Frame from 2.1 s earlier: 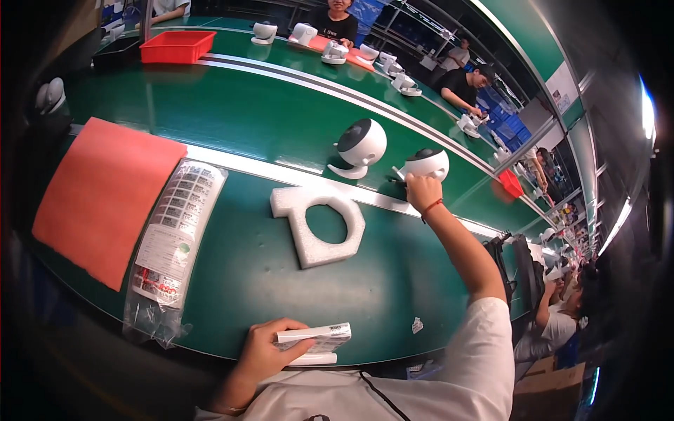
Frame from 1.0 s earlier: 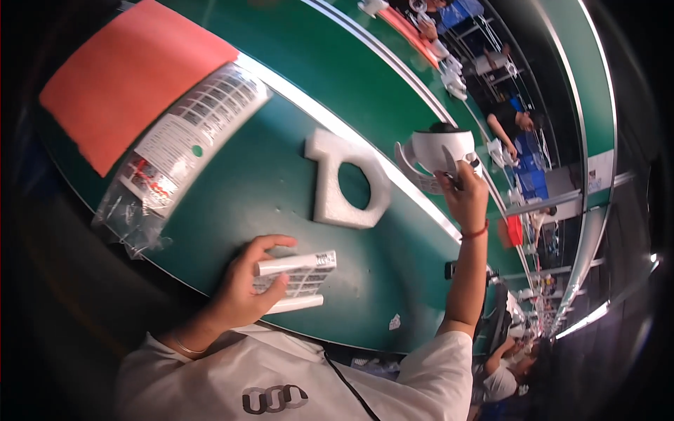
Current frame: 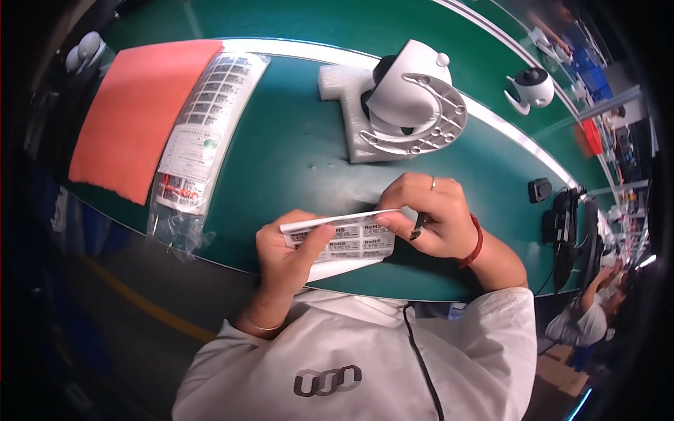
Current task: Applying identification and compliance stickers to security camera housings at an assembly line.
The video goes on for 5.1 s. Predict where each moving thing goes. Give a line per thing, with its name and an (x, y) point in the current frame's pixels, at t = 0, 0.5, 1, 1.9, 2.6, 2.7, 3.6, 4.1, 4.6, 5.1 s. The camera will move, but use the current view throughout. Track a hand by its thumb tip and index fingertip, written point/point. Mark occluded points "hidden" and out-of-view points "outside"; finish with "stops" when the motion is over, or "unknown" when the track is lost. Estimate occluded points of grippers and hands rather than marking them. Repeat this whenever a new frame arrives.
black tweezers: (418, 226) (404, 228) (405, 239) (453, 203) (449, 216) (451, 216) (448, 231) (427, 218) (416, 206) (420, 190)
small printed sticker: hidden hidden hidden hidden (365, 205) (367, 204) (382, 207) (397, 152) (391, 146) (388, 149)
left hand: (330, 227)/(327, 225) (327, 220)/(325, 218) (326, 226)/(322, 220) (328, 223)/(322, 208) (329, 226)/(327, 213) (330, 226)/(329, 212) (332, 239)/(336, 219) (333, 244)/(339, 219) stops
right hand: (381, 218)/(386, 209) (374, 221)/(379, 218) (370, 223)/(377, 216) (422, 226)/(420, 195) (421, 224)/(417, 212) (422, 222)/(417, 211) (423, 226)/(422, 217) (425, 205)/(420, 181) (414, 186)/(410, 165) (413, 178)/(411, 164)

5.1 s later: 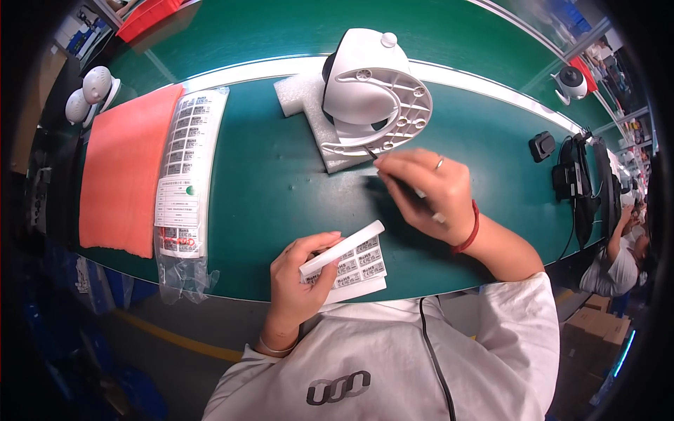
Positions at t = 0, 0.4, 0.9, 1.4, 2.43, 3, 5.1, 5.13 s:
white dome security camera: (374, 89) (374, 89) (374, 89) (367, 94) (462, 21) (470, 26) (579, 82) (579, 82)
curled sheet of stickers: (349, 263) (349, 263) (349, 264) (364, 261) (356, 261) stops
black tweezers: (403, 186) (407, 191) (486, 182) (433, 80) (436, 57) (437, 58) (425, 55) (425, 55)
left hand: (332, 260)/(330, 239) (331, 256)/(330, 235) (337, 255)/(337, 236) (355, 248)/(354, 227) (342, 249)/(340, 232) stops
right hand: (393, 174)/(386, 162) (395, 171)/(385, 163) (443, 175)/(439, 158) (418, 104)/(415, 81) (440, 55)/(441, 46) (438, 58)/(444, 56) (431, 58)/(439, 62) (431, 58)/(439, 62)

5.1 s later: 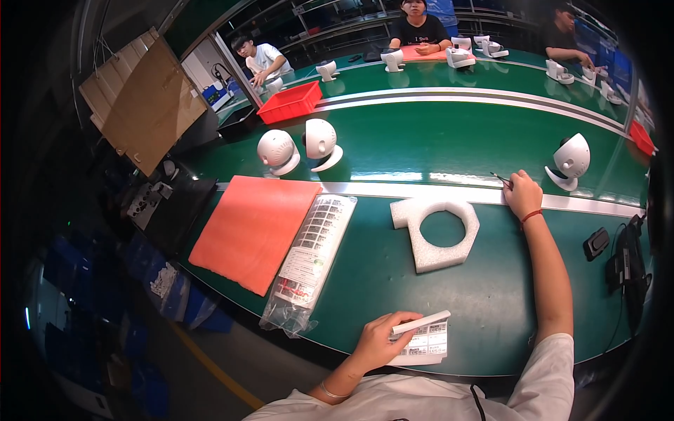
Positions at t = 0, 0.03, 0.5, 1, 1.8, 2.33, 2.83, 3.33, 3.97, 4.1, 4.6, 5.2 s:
white dome security camera: (321, 143) (321, 143) (321, 143) (321, 143) (321, 143) (321, 143) (377, 136) (400, 189) (440, 216) stops
white dome security camera: (277, 152) (277, 152) (277, 152) (277, 152) (277, 152) (277, 152) (277, 152) (277, 152) (277, 152) (277, 152) (357, 149) (537, 187)
black tweezers: (503, 181) (503, 181) (505, 181) (510, 184) (507, 180) (428, 171) (402, 163) (482, 181) (483, 129) (461, 144) (392, 173) (536, 219)
left hand: (414, 329)/(417, 316) (414, 329)/(417, 316) (414, 329)/(417, 316) (414, 329)/(417, 316) (415, 330)/(418, 317) (415, 331)/(420, 317) (423, 337)/(425, 323) (418, 337)/(424, 322) (420, 337)/(424, 322) (423, 339)/(426, 324) (421, 342)/(425, 324) (418, 338)/(415, 316)
right hand: (508, 183)/(514, 186) (508, 183)/(514, 186) (509, 183)/(515, 186) (510, 184)/(517, 184) (514, 187)/(514, 179) (431, 177)/(427, 168) (415, 160)/(410, 156) (471, 195)/(471, 177) (468, 153)/(470, 155) (453, 150)/(453, 147) (391, 177)/(391, 165) (530, 224)/(538, 212)

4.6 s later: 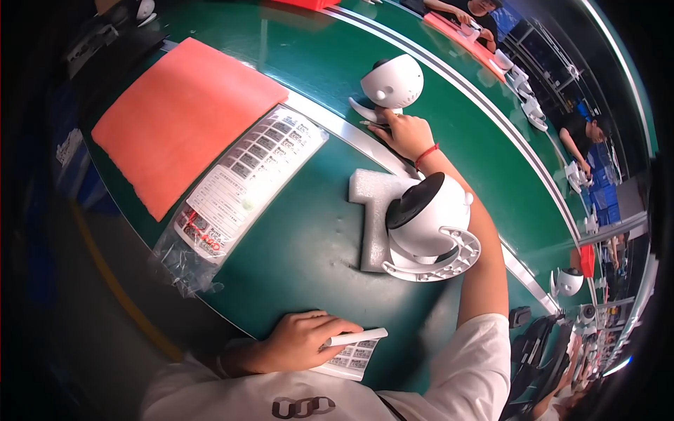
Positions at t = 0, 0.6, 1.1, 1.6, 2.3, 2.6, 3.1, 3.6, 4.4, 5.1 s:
white dome security camera: (392, 86) (515, 247) (513, 299) stops
curled sheet of stickers: (351, 354) (350, 349) (362, 337) (376, 334) (394, 323) (395, 321) (387, 322) (384, 326) (385, 320) (374, 323)
black tweezers: (377, 125) (486, 262) (446, 360) (426, 356) (507, 359) (476, 328) (454, 348) (465, 344) (458, 344) (464, 343)
small printed sticker: hidden hidden hidden hidden hidden hidden hidden hidden (395, 300) (415, 294)
left hand: (343, 344)/(356, 330) (343, 340)/(350, 319) (360, 318)/(354, 305) (393, 333)/(385, 309) (385, 306)/(390, 296) (386, 301)/(398, 281) (382, 306)/(387, 272) (382, 311)/(383, 279) (380, 306)/(383, 278) (371, 309)/(371, 279)
right hand: (375, 129)/(380, 116) (479, 263)/(491, 257) (420, 339)/(446, 314) (410, 336)/(418, 324) (532, 365)/(495, 327) (440, 341)/(459, 311) (423, 335)/(435, 329) (433, 336)/(447, 324) (423, 331)/(434, 325) (439, 323)/(445, 322)

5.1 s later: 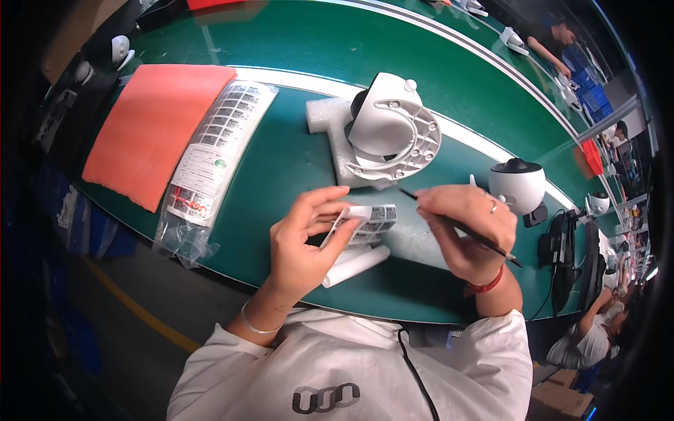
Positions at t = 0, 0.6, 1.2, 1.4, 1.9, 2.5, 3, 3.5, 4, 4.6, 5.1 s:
curled sheet of stickers: (361, 236) (359, 271) (358, 274) (358, 274) (358, 273) (358, 275) (357, 276) (358, 276) (359, 278) (364, 275) (370, 287)
black tweezers: (461, 227) (407, 230) (397, 226) (397, 226) (406, 224) (398, 229) (390, 225) (403, 221) (415, 200) (407, 223) (448, 110)
small printed sticker: (383, 185) (382, 170) (376, 170) (377, 170) (377, 171) (381, 171) (377, 169) (379, 172) (379, 172) (379, 172) hidden
left hand: (355, 223)/(341, 189) (345, 254)/(335, 222) (345, 257)/(336, 227) (345, 257)/(337, 227) (345, 258)/(337, 229) (346, 258)/(338, 229) (344, 260)/(337, 232) (344, 259)/(338, 232) (344, 259)/(339, 234) (351, 257)/(347, 233) (363, 268)/(360, 241)
right hand: (426, 213)/(426, 204) (404, 217)/(399, 195) (397, 211)/(392, 194) (397, 212)/(392, 194) (400, 205)/(396, 195) (400, 214)/(395, 197) (394, 213)/(391, 191) (398, 207)/(394, 193) (402, 197)/(405, 187) (405, 211)/(402, 196) (440, 134)/(438, 108)

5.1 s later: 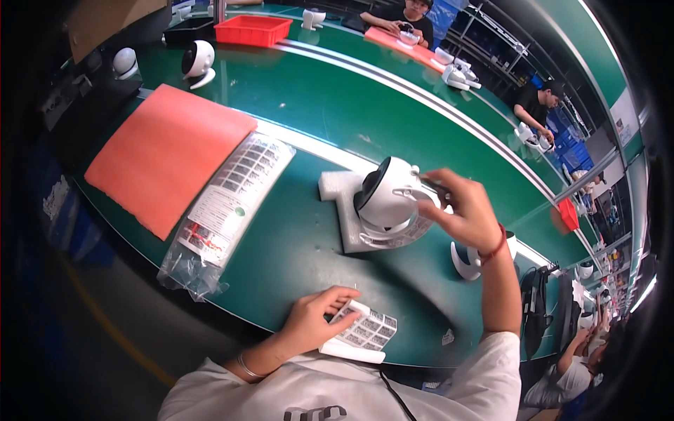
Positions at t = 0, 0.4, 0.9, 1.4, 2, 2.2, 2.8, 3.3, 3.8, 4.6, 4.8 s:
white dome security camera: (394, 200) (405, 135) (422, 132) (446, 144) stops
white dome security camera: (476, 256) (476, 256) (476, 256) (476, 256) (497, 259) (496, 260) (484, 234) (473, 198) (412, 200) (435, 207) (439, 209)
curled sheet of stickers: (362, 332) (361, 337) (360, 337) (360, 338) (362, 335) (362, 336) (363, 334) (362, 333) (362, 330) (360, 316) (360, 313)
black tweezers: (437, 191) (418, 138) (387, 151) (447, 244) (469, 299) (474, 291) (455, 274) (463, 222) (407, 196) (398, 199) (404, 198)
left hand: (357, 316)/(355, 293) (357, 322)/(356, 301) (356, 321)/(356, 300) (355, 323)/(355, 303) (354, 321)/(355, 301) (353, 320)/(354, 301) (352, 319)/(353, 299) (351, 318)/(351, 298) (352, 316)/(349, 292) (351, 299)/(333, 247) (351, 294)/(340, 249)
right hand: (429, 209)/(430, 188) (413, 151)/(423, 147) (389, 155)/(400, 154) (446, 248)/(449, 233) (478, 304)/(477, 290) (483, 297)/(482, 284) (461, 275)/(464, 268) (462, 221)/(464, 210) (404, 204)/(414, 196) (405, 208)/(405, 193) (401, 208)/(404, 185)

